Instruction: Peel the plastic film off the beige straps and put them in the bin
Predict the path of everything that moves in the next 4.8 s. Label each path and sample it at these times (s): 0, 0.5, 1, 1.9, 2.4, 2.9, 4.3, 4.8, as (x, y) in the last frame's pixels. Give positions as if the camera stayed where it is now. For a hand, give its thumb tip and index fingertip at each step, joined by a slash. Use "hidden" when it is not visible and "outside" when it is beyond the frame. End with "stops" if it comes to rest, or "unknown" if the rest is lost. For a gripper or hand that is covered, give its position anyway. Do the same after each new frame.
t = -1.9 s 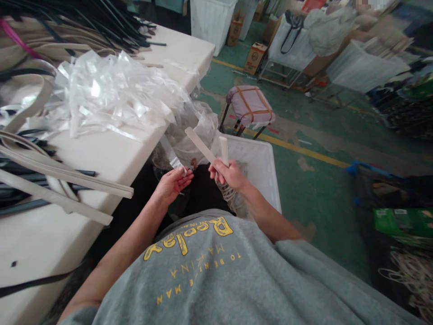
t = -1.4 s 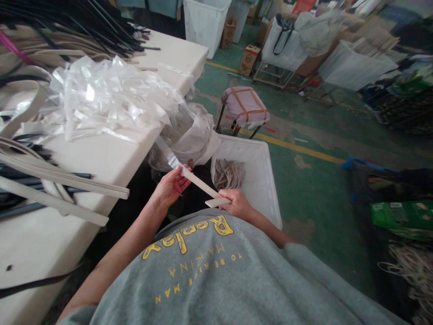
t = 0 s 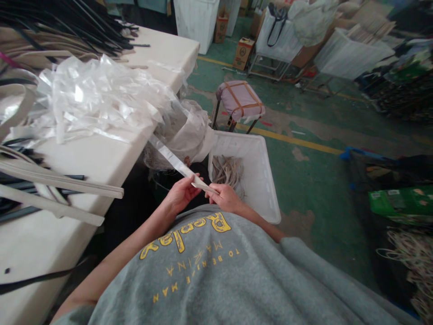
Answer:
beige strap: (202, 184) (205, 184) (200, 193) (206, 188) (207, 183) (205, 182) (242, 200) (208, 178)
beige strap: (210, 190) (221, 188) (221, 192) (217, 181) (232, 170) (211, 176) hidden (238, 135)
clear plastic film sleeve: (172, 158) (175, 166) (168, 188) (190, 188) (185, 182) (186, 180) (253, 205) (210, 201)
left hand: (194, 176)/(197, 175) (215, 190)/(213, 193) (222, 195)/(218, 201) (205, 190)/(203, 191) (198, 184)/(195, 185) (199, 183)/(196, 184) (186, 164)/(189, 159) (215, 177)/(216, 176)
right hand: (208, 194)/(207, 199) (221, 191)/(214, 178) (225, 192)/(216, 179) (218, 187)/(208, 175) (217, 184)/(209, 173) (214, 183)/(206, 174) unknown

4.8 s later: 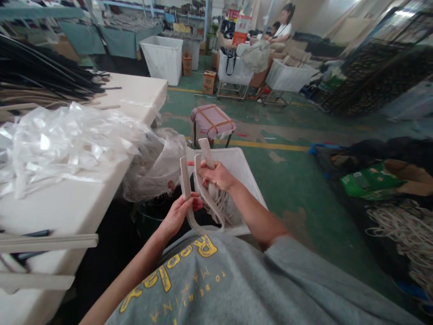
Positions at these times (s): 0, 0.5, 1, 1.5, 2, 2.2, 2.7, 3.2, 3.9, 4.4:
beige strap: (188, 200) (197, 194) (211, 185) hidden hidden hidden hidden hidden hidden hidden
beige strap: (207, 155) (207, 168) (233, 168) (229, 164) (187, 152) (157, 156) (146, 146) (142, 161) (139, 166) (191, 205)
clear plastic film sleeve: (193, 224) (199, 210) (206, 193) hidden hidden hidden hidden hidden hidden hidden
clear plastic film sleeve: hidden hidden hidden hidden hidden hidden (130, 145) (127, 171) (133, 183) (133, 189)
left hand: (196, 198)/(197, 197) (204, 188)/(205, 191) (202, 200)/(204, 196) (172, 197)/(168, 189) (164, 192)/(164, 190) (151, 190)/(154, 189) (152, 187)/(156, 188) (142, 186)/(139, 184) (142, 201)/(146, 205) (142, 203)/(147, 200)
right hand: (198, 171)/(197, 173) (195, 179)/(194, 181) (222, 173)/(217, 173) (227, 166)/(224, 164) (180, 161)/(174, 166) (149, 161)/(143, 164) (134, 147)/(141, 155) (128, 173)/(138, 174) (134, 184)/(138, 186) (131, 189)/(135, 189)

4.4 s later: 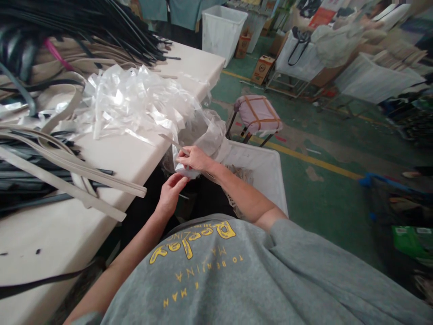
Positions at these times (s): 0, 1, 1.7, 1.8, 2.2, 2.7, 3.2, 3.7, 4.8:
beige strap: (227, 193) (203, 188) (219, 197) (228, 200) (233, 202) (216, 195) (203, 203) (200, 200) (218, 191)
clear plastic film sleeve: (179, 161) (177, 159) (185, 162) (194, 166) (214, 192) (202, 187) (191, 203) (188, 198) (201, 186)
left hand: (185, 176)/(186, 174) (186, 171)/(188, 174) (207, 189)/(209, 189) (218, 193)/(220, 194) (235, 203)/(234, 209) (226, 199)/(223, 202) (205, 203)/(204, 208) (201, 200)/(200, 203) (195, 186)/(195, 187)
right hand: (177, 160)/(181, 161) (198, 200)/(204, 212) (225, 205)/(219, 195) (233, 202)/(226, 189) (247, 209)/(236, 193) (237, 204)/(228, 188) (217, 205)/(206, 190) (214, 202)/(204, 189) (239, 212)/(230, 197)

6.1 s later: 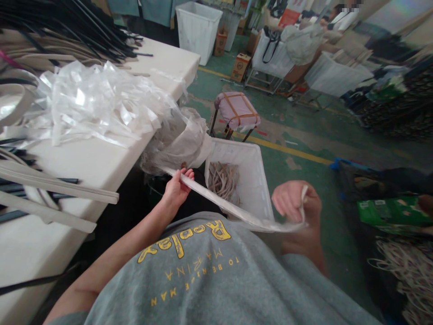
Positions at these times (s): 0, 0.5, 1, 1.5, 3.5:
beige strap: (223, 204) (206, 180) (208, 172) (221, 163) hidden
bunch of beige straps: (58, 186) (58, 186) (58, 186) (58, 186) outside
clear plastic film sleeve: (227, 206) (207, 209) (207, 208) (223, 197) hidden
left hand: (181, 172)/(186, 169) (210, 189)/(213, 191) (214, 180)/(216, 173) (223, 182)/(225, 185) (162, 162)/(167, 162)
right hand: (297, 197)/(291, 206) (215, 141)/(212, 147) (213, 142)/(203, 146) (227, 139)/(214, 147) (55, 165)/(69, 170)

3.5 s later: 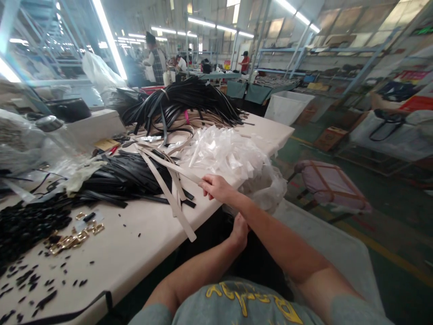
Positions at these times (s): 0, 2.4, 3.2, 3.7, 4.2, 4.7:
bunch of beige straps: (179, 170) (274, 180) (318, 207) (403, 268) (391, 274) (337, 312)
beige strap: hidden hidden (267, 199) (312, 258) (293, 254) (287, 258)
clear plastic film sleeve: hidden (251, 172) (261, 194) (262, 195) (260, 196) (260, 200)
left hand: (250, 210)/(253, 212) (283, 234)/(275, 238) (274, 212)/(268, 216) (269, 209)/(262, 214) (264, 217)/(267, 220) (264, 213)/(266, 217)
right hand: (199, 185)/(202, 190) (254, 175)/(251, 177) (279, 218)/(269, 222) (349, 289)/(333, 286) (324, 282)/(312, 282) (314, 294)/(303, 287)

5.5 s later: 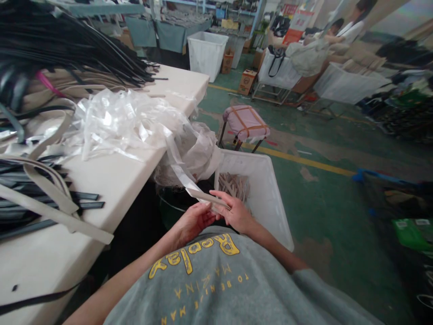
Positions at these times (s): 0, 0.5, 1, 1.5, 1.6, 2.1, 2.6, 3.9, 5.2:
bunch of beige straps: (211, 200) (200, 217) (243, 239) (242, 233) (219, 219) (211, 221) (224, 210) (338, 217) (202, 196)
beige strap: (202, 199) (203, 197) (219, 216) (216, 219) (199, 207) (197, 205) (203, 205) (224, 227) (220, 214)
clear plastic film sleeve: (180, 172) (184, 176) (193, 192) (190, 207) (189, 201) (187, 201) (187, 199) (235, 234) (219, 216)
left hand: (211, 204)/(210, 204) (208, 199)/(208, 201) (214, 214)/(214, 212) (209, 217)/(209, 215) (211, 215)/(209, 215) (202, 205)/(200, 206) (197, 201)/(195, 202) (187, 190)/(190, 188) (227, 192)/(220, 188)
right hand: (216, 207)/(210, 193) (223, 213)/(210, 194) (236, 219)/(224, 201) (234, 222)/(221, 204) (225, 220)/(212, 202) (220, 217)/(209, 201) (212, 211)/(205, 197) (309, 216)/(287, 222) (217, 178)/(212, 180)

